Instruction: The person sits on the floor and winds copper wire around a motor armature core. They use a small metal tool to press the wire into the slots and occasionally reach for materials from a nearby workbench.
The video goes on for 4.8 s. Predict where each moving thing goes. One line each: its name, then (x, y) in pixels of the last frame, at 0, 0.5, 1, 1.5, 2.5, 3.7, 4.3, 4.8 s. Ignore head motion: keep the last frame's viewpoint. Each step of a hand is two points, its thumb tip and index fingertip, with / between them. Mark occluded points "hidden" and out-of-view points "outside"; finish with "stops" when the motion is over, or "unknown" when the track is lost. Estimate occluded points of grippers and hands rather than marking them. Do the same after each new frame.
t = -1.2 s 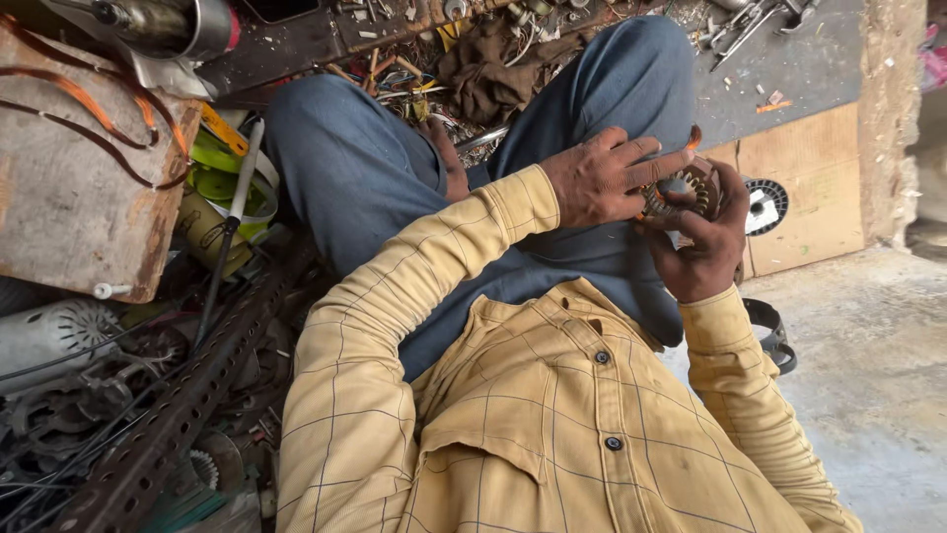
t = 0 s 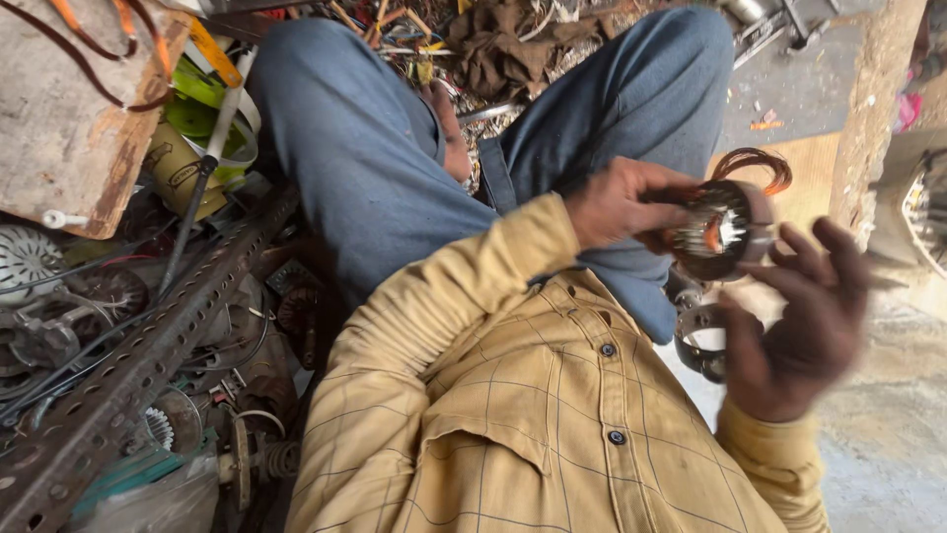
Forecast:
slotted metal motor core: (722, 230) (651, 304) (696, 279) (644, 285) (621, 201) (687, 231) (658, 193) (657, 184)
copper wire coil: (747, 178) (611, 298) (640, 272) (653, 323) (700, 238) (758, 196) (673, 231) (698, 222)
left hand: (683, 219)/(708, 192) (625, 288)/(650, 275) (592, 189)/(619, 186) (615, 259)/(628, 241) (588, 286)/(639, 148) (658, 285)/(731, 209) (609, 234)/(695, 162) (634, 212)/(650, 202)
right hand: (712, 286)/(748, 256) (659, 297)/(662, 245) (670, 287)/(686, 214) (660, 266)/(653, 237) (757, 227)/(721, 210) (688, 256)/(705, 236) (665, 237)/(668, 213) (652, 238)/(651, 213)

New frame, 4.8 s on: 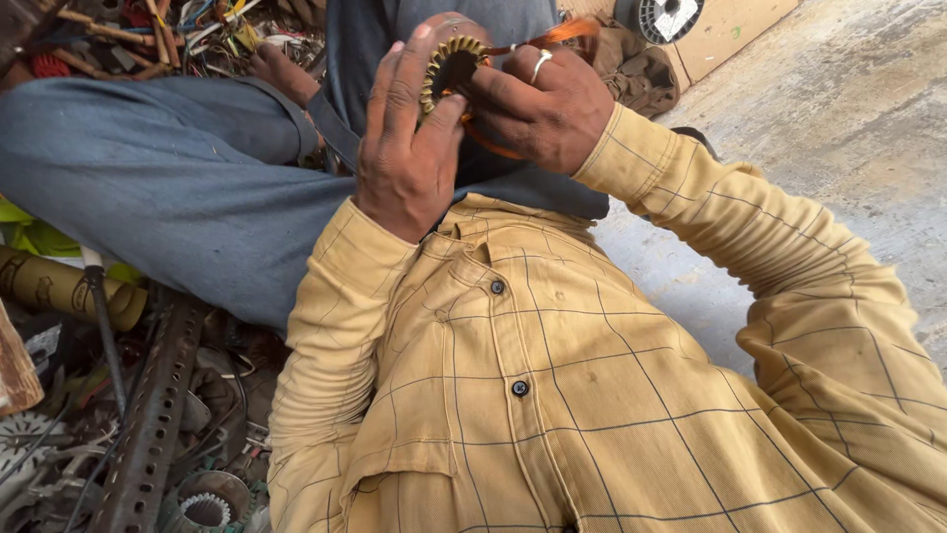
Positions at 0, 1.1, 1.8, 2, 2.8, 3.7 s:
slotted metal motor core: (456, 71) (459, 79) (453, 89) (460, 78) (456, 70) (435, 60)
copper wire coil: (530, 81) (506, 133) (510, 136) (514, 136) (510, 131) (509, 120)
left hand: (454, 121)/(459, 100) (446, 119)/(447, 127) (465, 126)/(467, 119) (465, 126)/(470, 117) (448, 123)/(447, 115) (456, 101)/(433, 117)
right hand: (498, 129)/(473, 107) (503, 95)/(477, 79) (497, 95)/(480, 84) (512, 98)/(495, 76) (494, 107)/(481, 71) (491, 77)/(467, 66)

